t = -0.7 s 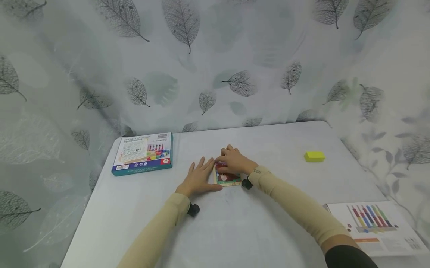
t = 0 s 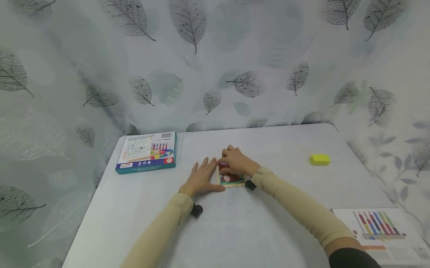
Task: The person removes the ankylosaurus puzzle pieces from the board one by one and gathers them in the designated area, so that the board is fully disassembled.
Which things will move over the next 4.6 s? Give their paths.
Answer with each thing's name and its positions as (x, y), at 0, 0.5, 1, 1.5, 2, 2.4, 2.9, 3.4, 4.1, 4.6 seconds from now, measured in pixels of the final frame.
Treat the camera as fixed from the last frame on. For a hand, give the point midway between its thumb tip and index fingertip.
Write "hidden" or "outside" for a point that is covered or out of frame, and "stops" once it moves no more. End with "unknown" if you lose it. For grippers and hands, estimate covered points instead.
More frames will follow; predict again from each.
purple and red-brown corner puzzle piece: hidden hidden hidden hidden hidden hidden hidden hidden (225, 162) (243, 158)
right hand: (220, 169) (222, 171) (223, 172) (220, 172) (221, 172) (221, 172) (221, 171) (220, 169) (224, 163) (241, 157)

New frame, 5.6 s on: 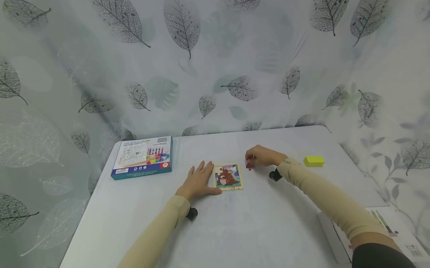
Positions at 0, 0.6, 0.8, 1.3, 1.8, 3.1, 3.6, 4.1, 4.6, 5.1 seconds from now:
right hand: (249, 163) (247, 161) (247, 161) (247, 161) (235, 165) (223, 174) (223, 173) (223, 172) (224, 171) (226, 166)

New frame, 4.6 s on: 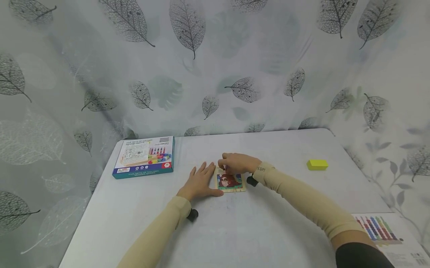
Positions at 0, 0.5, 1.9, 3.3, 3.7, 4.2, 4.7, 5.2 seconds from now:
purple and brown edge puzzle piece: (226, 169) (229, 166) (259, 159) (261, 165) (260, 166) (260, 166) (260, 166) hidden
right hand: (226, 172) (228, 167) (257, 158) (261, 165) (260, 167) (260, 167) (260, 167) (247, 167)

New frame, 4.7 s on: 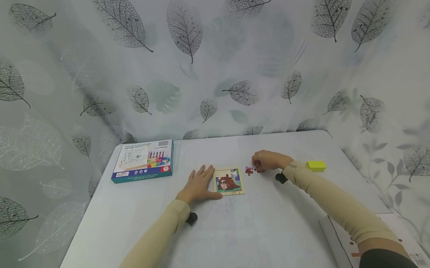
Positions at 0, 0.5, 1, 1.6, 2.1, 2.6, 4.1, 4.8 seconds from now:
purple and green corner puzzle piece: (235, 173) (235, 173) (235, 173) (235, 173) (234, 172) (234, 171) (255, 163) (273, 167)
right hand: (258, 169) (245, 169) (234, 175) (234, 175) (235, 175) (233, 174) (255, 161) (273, 165)

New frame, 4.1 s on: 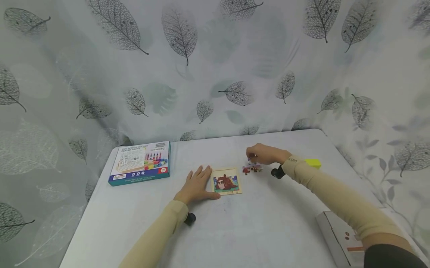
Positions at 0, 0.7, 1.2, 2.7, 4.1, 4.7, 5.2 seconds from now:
purple and green corner puzzle piece: (251, 162) (269, 166) stops
right hand: (251, 161) (269, 164) (268, 166) (253, 163) (219, 182) stops

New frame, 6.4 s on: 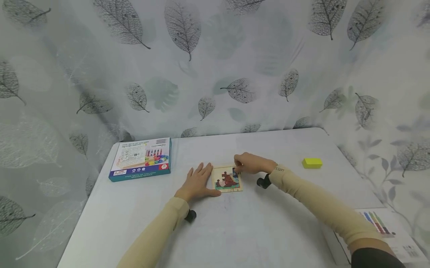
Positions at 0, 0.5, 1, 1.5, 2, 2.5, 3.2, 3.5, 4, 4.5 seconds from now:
dinosaur face puzzle piece: (237, 170) (249, 175) (248, 176) (248, 176) (248, 176) (249, 178) (249, 178) hidden hidden hidden
right hand: (238, 171) (251, 173) (250, 175) (250, 175) (249, 174) (247, 174) (227, 178) (225, 181) stops

